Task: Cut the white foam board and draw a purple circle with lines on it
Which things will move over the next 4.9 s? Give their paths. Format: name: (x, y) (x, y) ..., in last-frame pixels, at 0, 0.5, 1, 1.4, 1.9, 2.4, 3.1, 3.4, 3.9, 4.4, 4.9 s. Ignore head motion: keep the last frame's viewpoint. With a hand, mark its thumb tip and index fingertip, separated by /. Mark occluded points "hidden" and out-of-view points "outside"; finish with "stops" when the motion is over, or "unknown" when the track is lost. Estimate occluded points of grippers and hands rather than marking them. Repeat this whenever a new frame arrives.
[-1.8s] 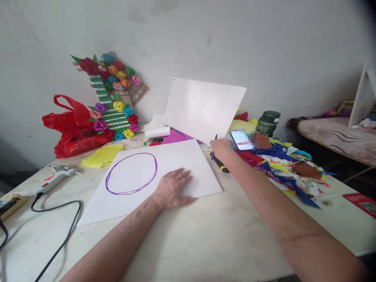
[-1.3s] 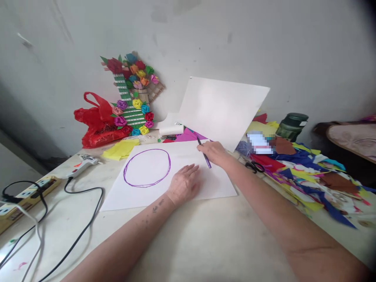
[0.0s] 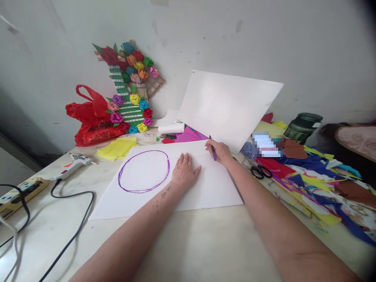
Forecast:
purple marker pen: (213, 149) (218, 147) (220, 149) (220, 148) (217, 149) (220, 143) (198, 151) (193, 148) (192, 147) (191, 147) (188, 146)
blank white foam board: (228, 108) (228, 108) (228, 108) (228, 108) (228, 108) (228, 108) (228, 108) (228, 108) (195, 128) (194, 124) (180, 103)
left hand: (200, 167)/(191, 156) (200, 167)/(191, 157) (200, 167)/(191, 156) (200, 166)/(189, 155) (199, 168)/(189, 158) (199, 169)/(189, 157) (196, 165)/(191, 164) (192, 162)/(189, 159) (191, 162)/(187, 156) stops
right hand: (210, 148)/(205, 146) (215, 148)/(217, 146) (214, 148)/(219, 147) (213, 147)/(219, 147) (211, 148)/(216, 148) (216, 142)/(219, 142) (199, 155)/(195, 152) (212, 148)/(206, 138) (217, 147)/(208, 140) (218, 138)/(212, 132) (230, 104)/(220, 98)

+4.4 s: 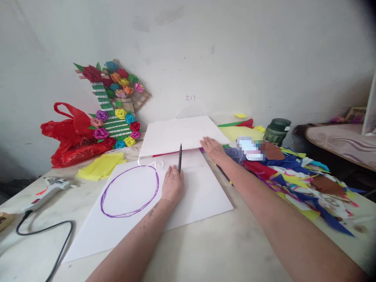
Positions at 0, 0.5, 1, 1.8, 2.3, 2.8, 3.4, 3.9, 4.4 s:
blank white foam board: (182, 136) (166, 117) (183, 117) (181, 113) (187, 96) (191, 108) (191, 112) (192, 111) hidden
right hand: (206, 147)/(200, 142) (211, 116)/(203, 111) (212, 113)/(205, 108) (209, 119)/(213, 121) (212, 107)/(215, 111) (213, 116)/(215, 120) (213, 119)/(216, 122) (214, 123)/(216, 123) unknown

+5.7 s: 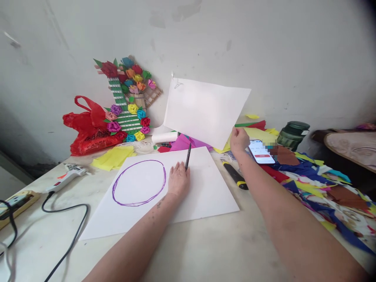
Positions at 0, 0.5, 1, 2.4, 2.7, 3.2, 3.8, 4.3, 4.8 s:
purple marker pen: (188, 157) (193, 155) (215, 151) (211, 157) (212, 157) (215, 154) (216, 154) stops
right hand: (234, 129)/(233, 130) (196, 155)/(192, 154) (210, 146)/(209, 146) (208, 154)/(212, 153) (208, 154)/(212, 152) (209, 148)/(212, 149) (210, 149)/(212, 152) stops

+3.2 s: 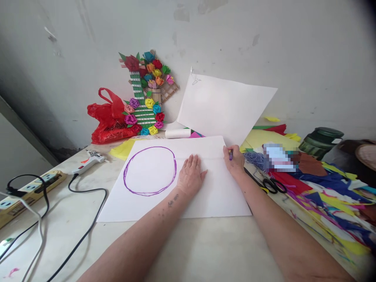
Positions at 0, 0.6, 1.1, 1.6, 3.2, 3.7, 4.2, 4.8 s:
purple marker pen: (230, 154) (231, 155) (232, 156) (234, 155) (226, 158) (230, 145) (217, 152) (214, 152)
left hand: (205, 171)/(200, 160) (204, 171)/(199, 160) (204, 171)/(199, 160) (204, 171)/(199, 161) (203, 173)/(198, 164) (203, 172)/(198, 164) (204, 173)/(198, 165) (204, 173)/(198, 168)
right hand: (225, 148)/(227, 149) (225, 148)/(227, 152) (225, 149)/(227, 152) (228, 148)/(228, 153) (225, 157)/(225, 153) (221, 144)/(217, 147) (208, 149)/(204, 153) (203, 153)/(202, 154)

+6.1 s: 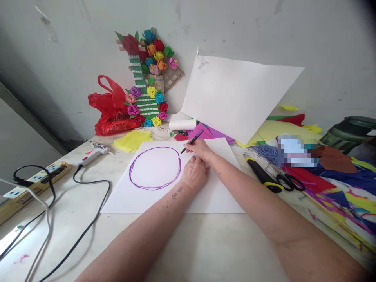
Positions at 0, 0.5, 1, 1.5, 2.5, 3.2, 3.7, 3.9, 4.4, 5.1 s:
purple marker pen: (192, 142) (191, 143) (190, 143) (191, 143) (196, 142) (198, 141) (201, 141) (202, 141) (206, 140) (210, 140)
right hand: (184, 145)/(186, 147) (183, 146)/(185, 149) (183, 146)/(185, 149) (183, 147)/(187, 151) (189, 147)/(193, 150) (192, 147)/(194, 149) (195, 147)/(199, 149) (196, 146)/(199, 149) (200, 146)/(202, 148) (205, 146)/(207, 148)

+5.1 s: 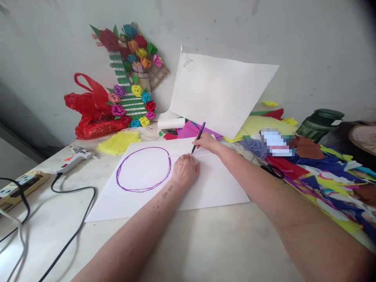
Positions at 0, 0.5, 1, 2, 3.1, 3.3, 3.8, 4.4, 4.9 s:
purple marker pen: (199, 137) (206, 136) (213, 136) (226, 131) (216, 160) (216, 160) (227, 156) (226, 153) (222, 155)
left hand: (197, 164)/(193, 158) (198, 164)/(192, 158) (198, 164)/(193, 158) (198, 164)/(192, 158) (201, 172)/(198, 163) (204, 175)/(198, 164) (204, 176)/(200, 167) stops
right hand: (193, 144)/(195, 145) (200, 143)/(202, 144) (207, 142)/(208, 143) (217, 136)/(217, 137) (214, 158)/(205, 157) (214, 160)/(206, 157) (224, 154)/(219, 148) (221, 156)/(219, 145) (218, 162)/(214, 149)

